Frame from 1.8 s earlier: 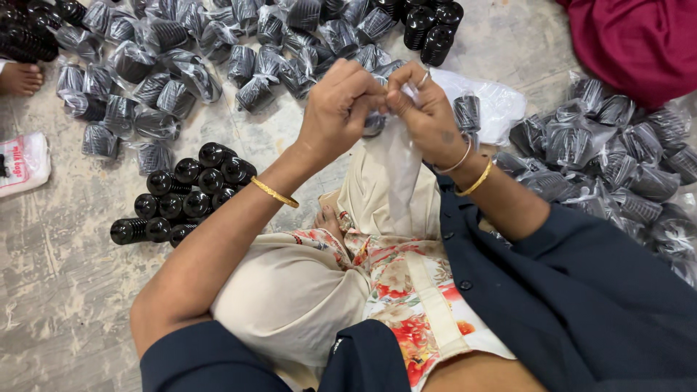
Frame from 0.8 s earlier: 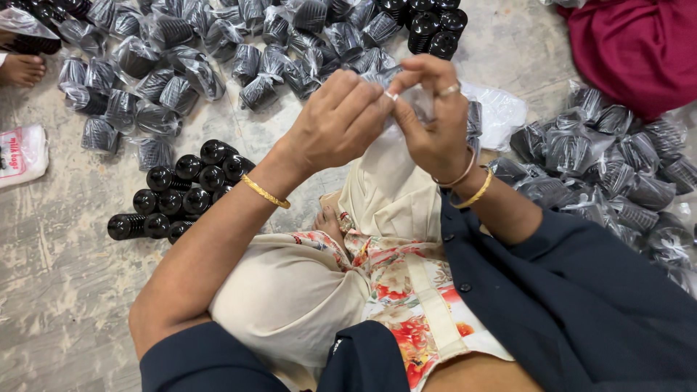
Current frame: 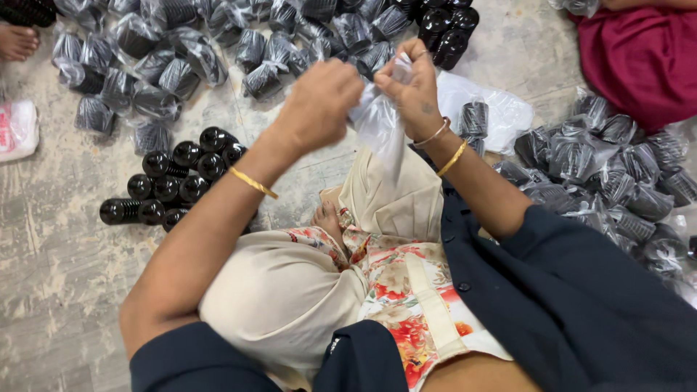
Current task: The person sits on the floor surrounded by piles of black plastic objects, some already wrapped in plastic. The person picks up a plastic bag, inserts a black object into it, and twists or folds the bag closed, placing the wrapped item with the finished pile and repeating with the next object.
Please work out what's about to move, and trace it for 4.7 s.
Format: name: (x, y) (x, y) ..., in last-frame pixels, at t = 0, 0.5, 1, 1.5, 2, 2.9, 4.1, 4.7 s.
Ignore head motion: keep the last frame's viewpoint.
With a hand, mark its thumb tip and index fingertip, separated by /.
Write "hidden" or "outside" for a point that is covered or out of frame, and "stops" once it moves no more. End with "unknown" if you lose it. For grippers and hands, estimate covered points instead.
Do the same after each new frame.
black ribbed plastic piece: (235, 156) (235, 156) (259, 162) (267, 165) hidden hidden (296, 182) (310, 179)
clear plastic bag: (383, 125) (376, 139) (340, 151) (320, 156) (314, 174) (312, 187) (317, 194) (318, 171)
right hand: (379, 77)/(397, 57) (371, 101)/(372, 82) (334, 104)/(343, 99) (311, 117)/(320, 117) (301, 132)/(310, 123) (317, 138)/(326, 145) (296, 157)/(301, 162) (319, 125)/(322, 125)

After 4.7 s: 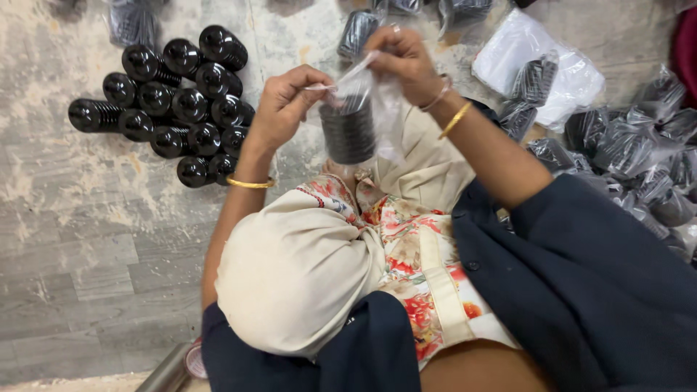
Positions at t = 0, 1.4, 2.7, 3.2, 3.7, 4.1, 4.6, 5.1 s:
black ribbed plastic piece: (348, 128) hidden (467, 77) (475, 74) (478, 83) (464, 56) (446, 91) (441, 70)
clear plastic bag: (355, 118) (466, 112) (461, 63) (466, 61) (468, 69) (460, 40) (441, 78) (439, 56)
clear plastic bag: hidden (510, 150) hidden (485, 130) (480, 109) (474, 87) (447, 130) (442, 117)
left hand: (321, 88)/(330, 85) (465, 99)/(483, 91) (460, 62)/(460, 54) (454, 58)/(467, 49) (459, 58)/(473, 42) (440, 46)/(448, 30) (448, 70)/(462, 46) (463, 15)/(468, 5)
right hand: (366, 60)/(368, 60) (451, 51)/(447, 40) (472, 44)/(476, 18) (481, 49)/(477, 19) (494, 34)/(502, 33) (491, 14)/(502, 15) (457, 43)/(463, 39) (475, 8)/(487, 8)

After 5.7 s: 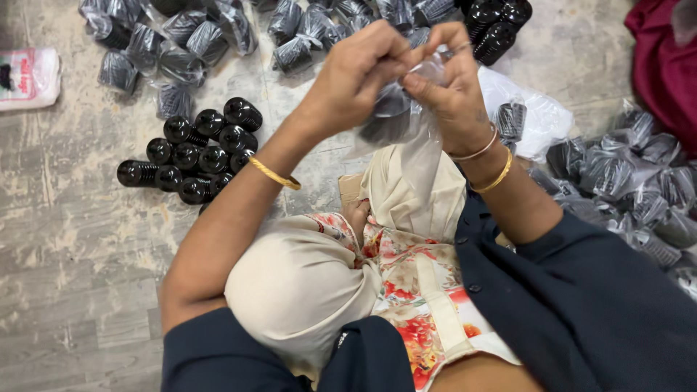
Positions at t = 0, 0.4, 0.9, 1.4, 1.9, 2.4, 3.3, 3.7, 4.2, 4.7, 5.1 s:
black ribbed plastic piece: (387, 115) (387, 124) (381, 125) (397, 118) (404, 88) (379, 78) (365, 132) (374, 119) (359, 121) (374, 100) (361, 110)
clear plastic bag: (389, 109) (388, 120) (384, 120) (397, 111) (406, 85) (391, 70) (369, 123) (375, 109) (363, 114) (376, 93) (365, 100)
clear plastic bag: (423, 152) (445, 145) (431, 158) (440, 151) (437, 135) (436, 111) (416, 154) (407, 150) (410, 156) (417, 146) (405, 146)
left hand: (396, 68)/(398, 59) (382, 90)/(390, 86) (385, 79)/(391, 69) (376, 87)/(388, 39) (385, 109)/(391, 80) (359, 56)/(366, 48) (378, 85)/(380, 80) (370, 72)/(369, 64) (374, 82)/(374, 75) (379, 82)/(383, 70) (374, 77)/(377, 61)
right hand: (407, 81)/(432, 48) (418, 80)/(428, 54) (384, 89)/(389, 81) (406, 93)/(416, 95) (430, 60)/(437, 63) (448, 28)/(449, 43) (397, 67)/(396, 69) (388, 74)/(388, 78) (392, 78)/(392, 76) (397, 72)/(399, 67) (385, 75)/(387, 71)

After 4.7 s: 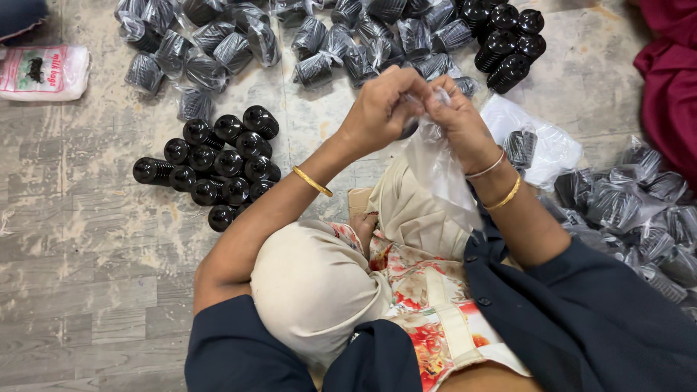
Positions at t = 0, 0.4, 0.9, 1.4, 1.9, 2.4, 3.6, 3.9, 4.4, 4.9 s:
black ribbed plastic piece: (405, 123) (391, 131) (402, 135) (410, 122) (403, 132) (410, 124) (410, 133) (410, 133) (419, 130) (401, 142)
clear plastic bag: (408, 117) (397, 122) (405, 131) (412, 118) (405, 129) (412, 120) (412, 130) (412, 130) (419, 125) (402, 139)
clear plastic bag: (441, 169) (431, 169) (457, 168) (436, 144) (438, 144) (437, 163) (444, 166) (440, 146) (452, 148) (437, 178)
left hand: (414, 107)/(419, 97) (408, 101)/(412, 87) (400, 110)/(412, 100) (402, 110)/(413, 100) (400, 111)/(408, 96) (405, 118)/(418, 100) (405, 119)/(411, 109) (393, 123)/(409, 109) (399, 147)/(410, 136) (400, 120)/(402, 116)
right hand: (429, 99)/(430, 94) (418, 101)/(420, 97) (418, 112)/(424, 98) (425, 100)/(430, 74) (413, 115)/(419, 91) (424, 108)/(430, 86) (417, 114)/(423, 114) (430, 110)/(434, 108) (428, 102)/(436, 107) (409, 121)/(415, 122)

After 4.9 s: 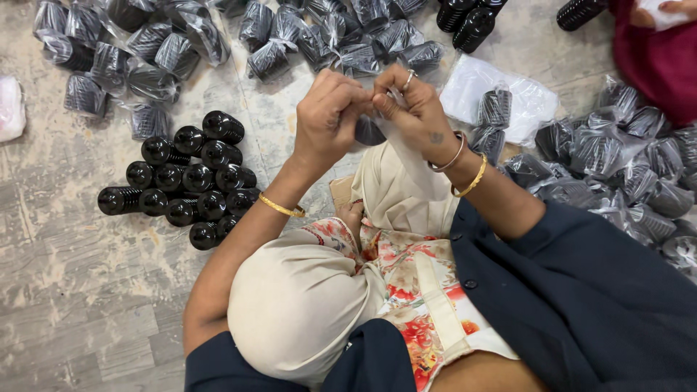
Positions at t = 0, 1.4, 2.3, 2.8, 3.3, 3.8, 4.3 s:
black ribbed plastic piece: (369, 126) (369, 144) (354, 109) (340, 87) (356, 39) (358, 50) (358, 50)
black ribbed plastic piece: (221, 155) (221, 155) (221, 155) (221, 155) (224, 152) (226, 150) (293, 145)
clear plastic bag: (369, 123) (369, 139) (343, 94) (342, 71) (355, 33) (358, 50) (358, 50)
clear plastic bag: (416, 158) (433, 156) (419, 171) (425, 104) (389, 64) (361, 122) (343, 136)
left hand: (364, 101)/(365, 97) (354, 134)/(367, 116) (351, 129)/(353, 122) (326, 100)/(324, 93) (223, 100)/(211, 98) (239, 154)/(222, 140) (296, 138)/(291, 131)
right hand: (374, 100)/(381, 101) (382, 122)/(377, 92) (368, 123)/(359, 112) (359, 84)/(369, 72) outside (342, 88)/(342, 84) (325, 89)/(328, 91)

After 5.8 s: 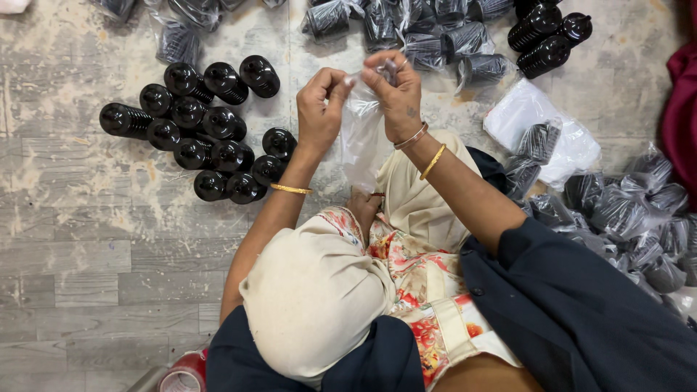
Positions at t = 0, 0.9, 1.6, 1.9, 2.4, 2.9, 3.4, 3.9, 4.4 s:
black ribbed plastic piece: hidden hidden (316, 126) (316, 126) (316, 126) (333, 133) (342, 137) (387, 131) (450, 100)
clear plastic bag: (363, 133) (339, 143) (355, 114) (350, 144) (332, 88) (336, 124) (347, 141) (391, 120) (455, 82)
clear plastic bag: hidden hidden hidden hidden hidden hidden hidden (524, 103) (539, 138)
left hand: (353, 80)/(348, 81) (339, 79)/(335, 84) (327, 81)/(323, 76) (314, 93)/(308, 88) (303, 108)/(298, 97) (315, 121)/(316, 119) (322, 115)/(326, 114) (375, 125)/(377, 106) (431, 75)/(453, 55)
right hand: (366, 73)/(374, 67) (349, 86)/(346, 97) (376, 65)/(367, 76) (367, 91)/(379, 97) (343, 95)/(347, 96) (339, 116)/(333, 105) (341, 110)/(337, 114) (416, 116)/(422, 109) (486, 81)/(488, 87)

